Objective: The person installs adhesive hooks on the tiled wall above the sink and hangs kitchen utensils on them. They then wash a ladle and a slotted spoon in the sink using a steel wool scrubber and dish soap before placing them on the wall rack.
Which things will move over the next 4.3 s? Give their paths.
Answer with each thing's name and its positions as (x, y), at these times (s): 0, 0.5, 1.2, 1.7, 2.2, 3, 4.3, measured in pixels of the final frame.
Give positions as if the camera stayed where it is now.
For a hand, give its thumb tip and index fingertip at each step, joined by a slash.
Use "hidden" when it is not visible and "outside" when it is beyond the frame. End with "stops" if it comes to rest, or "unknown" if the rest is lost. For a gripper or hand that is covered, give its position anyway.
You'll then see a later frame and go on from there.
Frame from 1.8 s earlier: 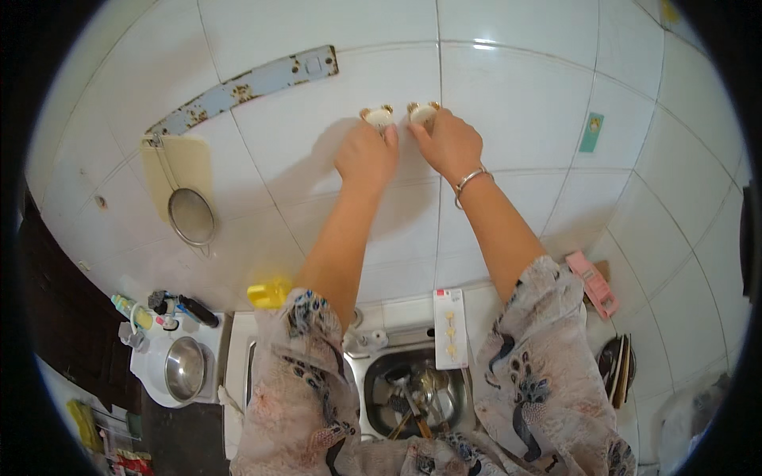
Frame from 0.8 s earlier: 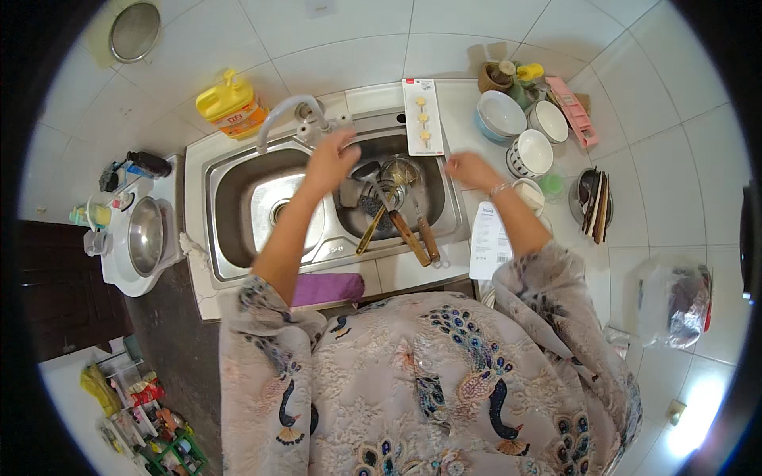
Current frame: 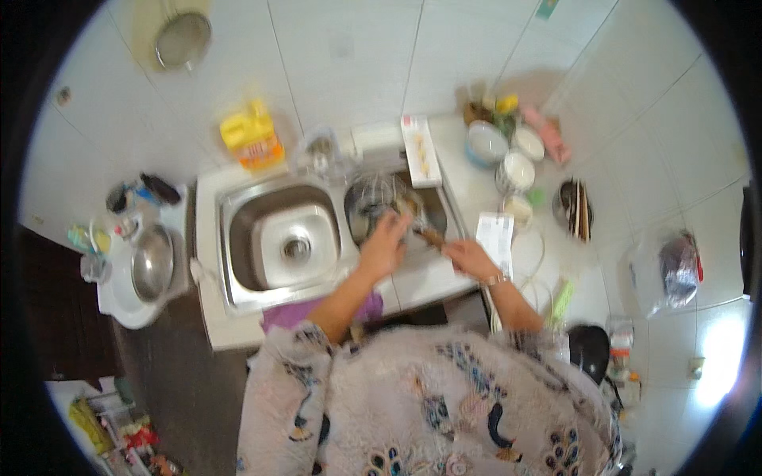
wire skimmer with wooden handle: (407, 217) (427, 152) (425, 57) (415, 42) (408, 41) stops
gold ladle: (400, 212) (400, 212) (400, 212) (400, 212) (394, 227) (379, 229) (402, 40)
metal spatula with wooden handle: (423, 216) (423, 216) (423, 216) (423, 216) (423, 216) (415, 218) (415, 230)
left hand: (403, 243)/(407, 218) (432, 150)/(429, 151) (351, 175)/(348, 172) (346, 182)/(344, 178) (393, 249)/(383, 244) (373, 240)/(375, 246) (335, 187)/(338, 186)
right hand: (444, 250)/(449, 260) (443, 130)/(445, 122) (418, 20)/(419, 18) (412, 15)/(416, 13) (428, 148)/(428, 148) (449, 249)/(452, 249) (388, 22)/(393, 30)

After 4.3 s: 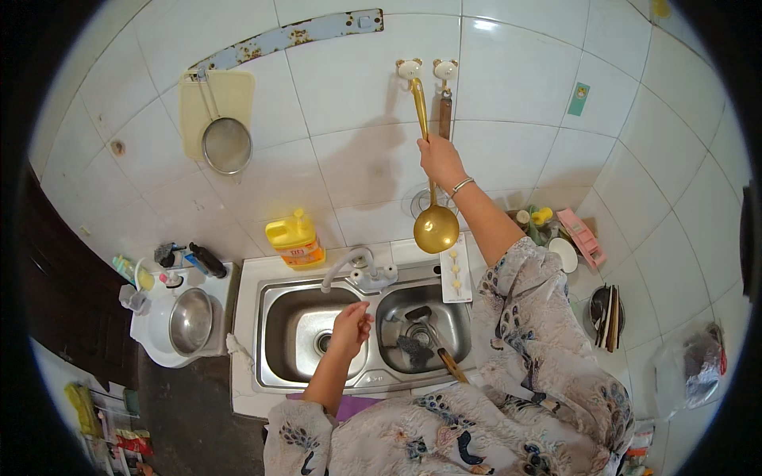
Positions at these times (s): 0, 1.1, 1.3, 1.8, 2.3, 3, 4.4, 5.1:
gold ladle: (430, 170) (413, 165) (420, 168) (439, 168) (430, 166) (417, 159) (423, 197) (406, 326)
left hand: (364, 305)/(368, 304) (357, 332)/(363, 328) (358, 334)/(363, 331) (364, 335)/(368, 332) (367, 333)/(372, 331) (365, 337)/(369, 335) (362, 281)/(363, 275) (397, 331)/(406, 343)
right hand: (420, 142)/(426, 149) (408, 139)/(413, 147) (412, 140)/(419, 148) (421, 137)/(429, 151) (415, 142)/(421, 152) (410, 142)/(418, 149) (413, 177)/(417, 187) (404, 332)/(403, 329)

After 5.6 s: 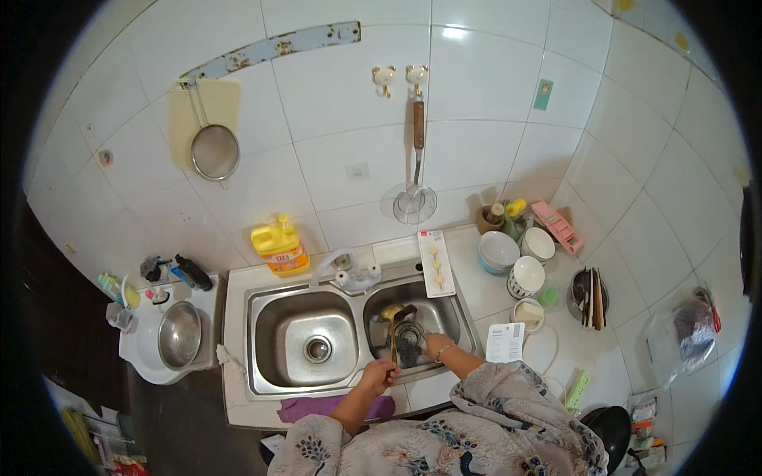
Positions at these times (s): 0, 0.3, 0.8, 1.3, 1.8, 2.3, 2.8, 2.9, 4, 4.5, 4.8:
gold ladle: (393, 339) (393, 344) (400, 350) (401, 352) (402, 346) stops
metal spatula with wooden handle: (423, 336) (429, 338) (430, 338) (437, 343) stops
white packaging card with barcode: (505, 344) (505, 344) (505, 344) (505, 344) (505, 344) (500, 357) (489, 355) (485, 347) (501, 342) stops
left hand: (394, 365)/(393, 366) (396, 371)/(395, 370) (404, 384)/(403, 386) (407, 383)/(406, 382) (384, 350)/(377, 347) (432, 349)/(429, 331) (453, 360)/(450, 346) (451, 361)/(449, 347) (340, 368)/(333, 356) (359, 362)/(352, 354) (383, 343)/(379, 336)
right hand: (427, 349)/(430, 339) (432, 350)/(436, 345) (433, 347)/(439, 337) (449, 369)/(454, 359) (440, 349)/(444, 337) (515, 368)/(524, 367) (510, 367)/(513, 366) (507, 363)/(510, 359) (458, 308)/(454, 311) (440, 289)/(434, 291) (447, 301)/(443, 303)

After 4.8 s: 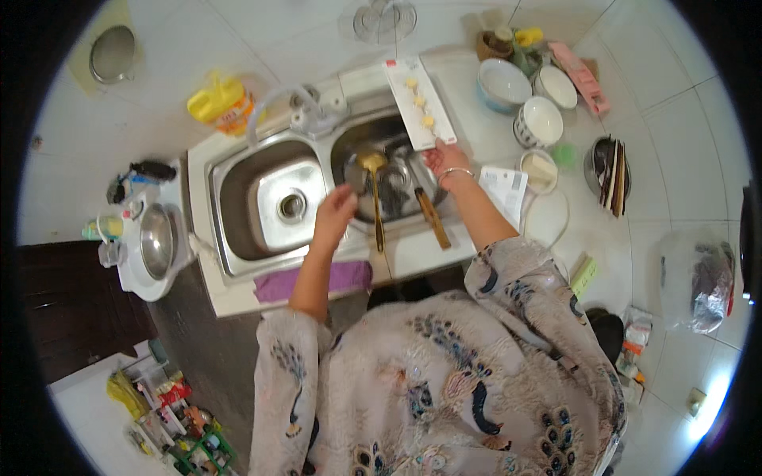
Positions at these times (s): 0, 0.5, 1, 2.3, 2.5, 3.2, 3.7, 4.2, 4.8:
gold ladle: (376, 198) (376, 198) (368, 163) (351, 194) (348, 194) (372, 196) (385, 228) stops
pack of yellow adhesive hooks: (420, 104) (318, 154) (240, 157) (217, 123) (214, 126) (240, 151) (290, 163) (362, 142) (344, 181)
left hand: (352, 197)/(349, 187) (340, 179)/(343, 175) (269, 172)/(274, 166) (262, 136)/(267, 134) (260, 138)/(264, 135) (274, 172)/(280, 168) (321, 194)/(326, 187) (354, 177)/(344, 162) (324, 153)/(332, 141)
right hand: (436, 139)/(431, 142) (399, 235)/(379, 216) (375, 179)/(361, 170) (310, 153)/(308, 166) (310, 149)/(307, 160) (391, 218)/(378, 212) (388, 194)/(381, 189) (411, 187)/(405, 179) (416, 201)/(411, 184)

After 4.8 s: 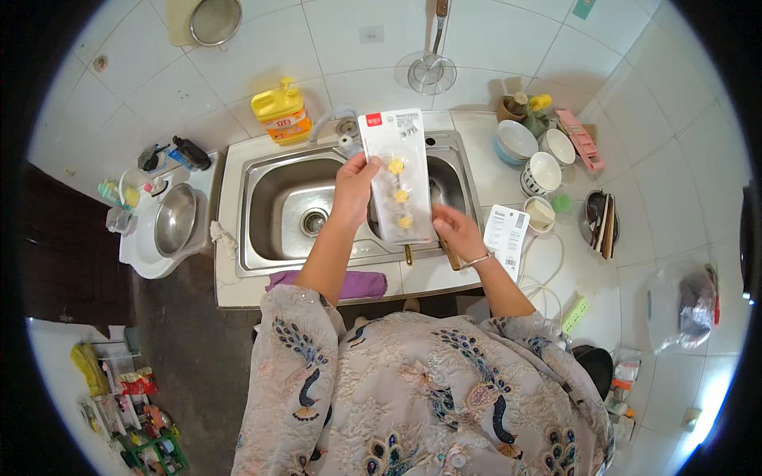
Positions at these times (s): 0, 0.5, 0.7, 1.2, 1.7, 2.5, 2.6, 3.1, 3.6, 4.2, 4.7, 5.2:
gold ladle: (408, 250) (408, 250) (408, 250) (408, 250) (408, 250) (408, 250) (408, 250) (408, 250) (408, 250) (400, 222) (394, 203) (379, 247)
pack of yellow adhesive hooks: (398, 177) (383, 223) (381, 228) (380, 238) (381, 231) (402, 200) (388, 179) (429, 185) (479, 160) (468, 166) stops
left hand: (377, 161)/(384, 154) (385, 189)/(394, 179) (388, 191)/(396, 180) (389, 208)/(396, 189) (386, 202)/(389, 182) (354, 205)/(356, 208) (347, 198)/(350, 202) (404, 213)/(408, 210) (369, 213)/(372, 215) (407, 242)/(400, 235) (387, 220)/(390, 217) (332, 231)/(357, 234)
right hand: (439, 217)/(436, 205) (438, 178)/(427, 188) (440, 181)/(429, 189) (411, 199)/(410, 205) (417, 192)/(406, 200) (466, 183)/(465, 180) (467, 186)/(462, 184) (432, 237)/(425, 234) (485, 191)/(482, 191) (459, 204)/(456, 200) (401, 206)/(395, 195) (394, 243)/(399, 239)

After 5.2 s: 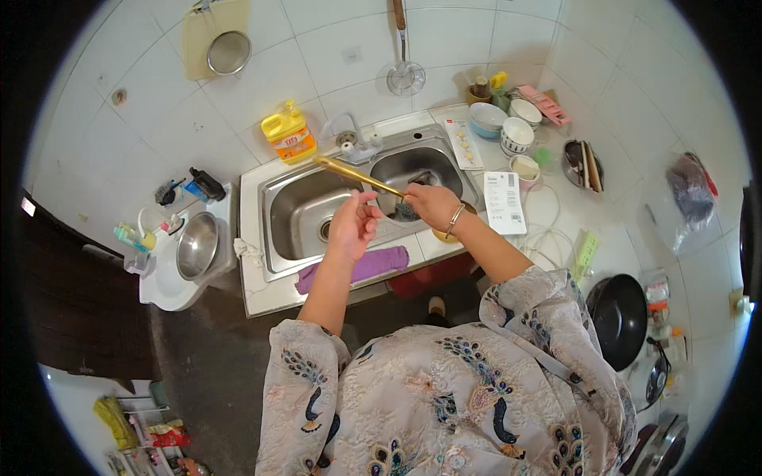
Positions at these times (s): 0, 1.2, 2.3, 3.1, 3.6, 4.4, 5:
gold ladle: (396, 193) (560, 370) (647, 440) hidden hidden hidden hidden
left hand: (355, 193)/(376, 195) (561, 346)/(560, 346) (653, 439)/(650, 440) unknown
right hand: (408, 200)/(411, 198) (547, 371)/(541, 373) (636, 444)/(636, 440) unknown

